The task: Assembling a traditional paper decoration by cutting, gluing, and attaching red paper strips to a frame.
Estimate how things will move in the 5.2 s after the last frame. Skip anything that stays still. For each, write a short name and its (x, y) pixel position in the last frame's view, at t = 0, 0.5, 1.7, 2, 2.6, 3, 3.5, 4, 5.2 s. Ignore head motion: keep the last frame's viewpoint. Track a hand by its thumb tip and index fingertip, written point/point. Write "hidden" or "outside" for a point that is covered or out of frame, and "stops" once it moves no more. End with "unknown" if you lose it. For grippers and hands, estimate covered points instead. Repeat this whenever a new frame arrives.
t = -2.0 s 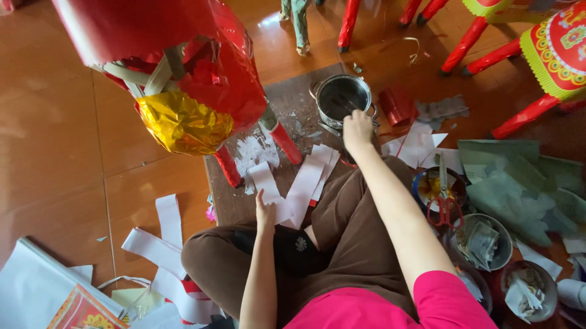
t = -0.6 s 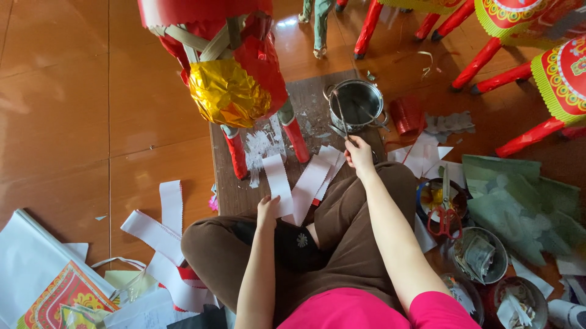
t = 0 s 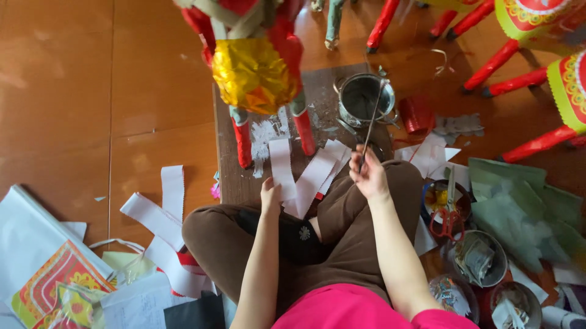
thin glue stick: (372, 123) (285, 169) (293, 178) (274, 165) (271, 171) (300, 186) (357, 138) (365, 116) (365, 116)
red paper strip with white back: (282, 170) (281, 175) (275, 175) (279, 180) (275, 181) (275, 183) (272, 181) (271, 175) (272, 174)
left hand: (281, 182)/(269, 174) (280, 185)/(272, 184) (274, 188)/(273, 190) (277, 194)/(277, 194) (278, 196)/(279, 192) (277, 197)/(278, 194) (273, 193)/(274, 190) (271, 188)/(268, 185) (272, 186)/(275, 183)
right hand: (364, 147)/(356, 144) (308, 180)/(298, 174) (318, 198)/(310, 190) (294, 185)/(285, 174) (293, 189)/(284, 177) (320, 205)/(314, 194) (363, 147)/(365, 133) (313, 190)/(313, 189) (313, 189)/(311, 183)

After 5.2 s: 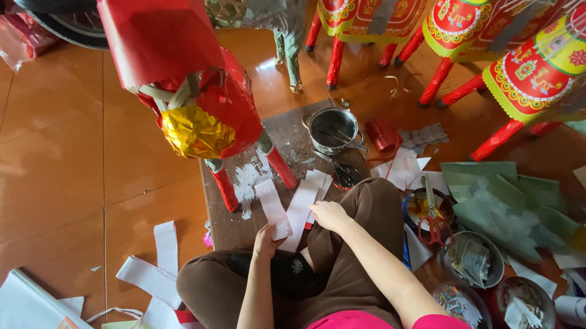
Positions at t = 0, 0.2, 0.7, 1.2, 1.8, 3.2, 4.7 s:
red paper strip with white back: (273, 209) (272, 208) (271, 206) (270, 203) (272, 201) (302, 206) (198, 51)
left hand: (275, 220)/(276, 218) (275, 220)/(277, 217) (274, 218)/(276, 215) (272, 214)/(275, 211) (274, 212)/(276, 207) (291, 222)/(284, 215) (113, 24)/(137, 11)
right hand: (313, 215)/(311, 210) (313, 215)/(310, 210) (312, 214)/(310, 210) (310, 211)/(309, 206) (287, 223)/(285, 222) (325, 186)/(320, 186) (254, 17)/(244, 35)

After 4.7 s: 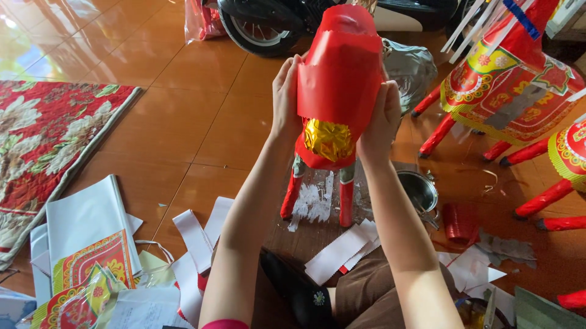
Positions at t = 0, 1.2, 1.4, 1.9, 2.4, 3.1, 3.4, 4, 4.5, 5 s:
thin glue stick: (423, 212) (423, 212) (423, 212) (423, 212) (423, 212) (423, 212) (417, 220) (420, 213) (414, 212) (413, 219)
red paper strip with white back: (336, 93) (339, 99) (337, 99) (338, 105) (344, 131) stops
red paper strip with white back: (335, 255) (335, 255) (335, 255) (335, 255) (335, 255) (344, 266) (345, 264) (355, 259) (356, 259) (356, 265)
left hand: (296, 60)/(312, 58) (307, 68)/(317, 70) (311, 77)/(311, 59) (315, 130)/(318, 112) (311, 242)/(312, 240) (323, 301)/(320, 289) (317, 289)/(322, 284) (318, 282)/(314, 278) (319, 284)/(314, 279) (321, 287)/(317, 281)
right hand: (383, 87)/(370, 96) (369, 93)/(377, 76) (364, 94)/(378, 75) (372, 125)/(385, 99) (354, 275)/(353, 262) (379, 251)/(376, 248) (417, 246)/(415, 239) (405, 253)/(415, 247) (406, 255)/(407, 245) (406, 255)/(406, 248)

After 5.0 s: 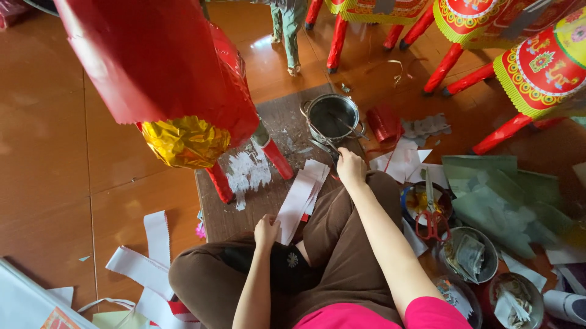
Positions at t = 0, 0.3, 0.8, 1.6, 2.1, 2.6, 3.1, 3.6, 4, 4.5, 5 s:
thin glue stick: (325, 140) (328, 134) (327, 134) (322, 135) (320, 131) (322, 134) (309, 183) (244, 199) (252, 238) (281, 226) (251, 191)
red paper strip with white back: (294, 207) (296, 206) (296, 204) (294, 206) (293, 206) (285, 206) (249, 213) (241, 217) (229, 203) (238, 204) (245, 208)
left hand: (281, 221)/(275, 217) (282, 221)/(276, 218) (287, 225)/(278, 217) (280, 227)/(278, 214) (276, 225)/(278, 217) (279, 220)/(273, 219) (263, 213)/(262, 213) (273, 219)/(274, 218) (266, 214)/(270, 215) stops
right hand: (340, 155)/(338, 149) (342, 153)/(341, 147) (343, 152)/(342, 145) (341, 154)/(339, 146) (341, 153)/(340, 143) (343, 153)/(341, 145) (330, 191)/(321, 188) (284, 202)/(273, 196) (300, 249)/(291, 242) (316, 234)/(307, 229) (278, 203)/(272, 197)

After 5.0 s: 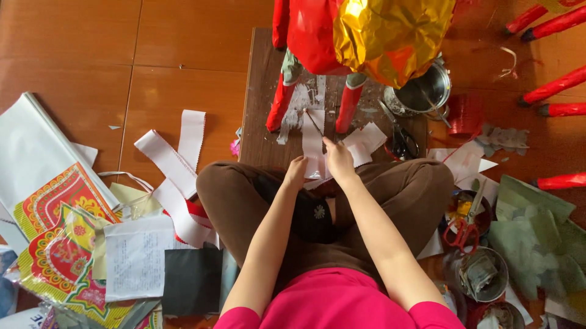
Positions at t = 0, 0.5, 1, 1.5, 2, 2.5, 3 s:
thin glue stick: (315, 125) (319, 124) (410, 129) (427, 130) (461, 132) hidden hidden
red paper strip with white back: (313, 143) (315, 139) (313, 139) (327, 157) (305, 148) (337, 133) outside
left hand: (305, 151)/(307, 153) (308, 150)/(306, 151) (309, 148)/(313, 148) (313, 151)/(317, 150) (289, 163)/(326, 128) (203, 121)/(207, 113) outside
right hand: (328, 147)/(322, 137) (332, 148)/(326, 135) (411, 152)/(410, 142) (390, 132)/(401, 106) (337, 174)/(339, 173) (440, 145)/(450, 142) outside

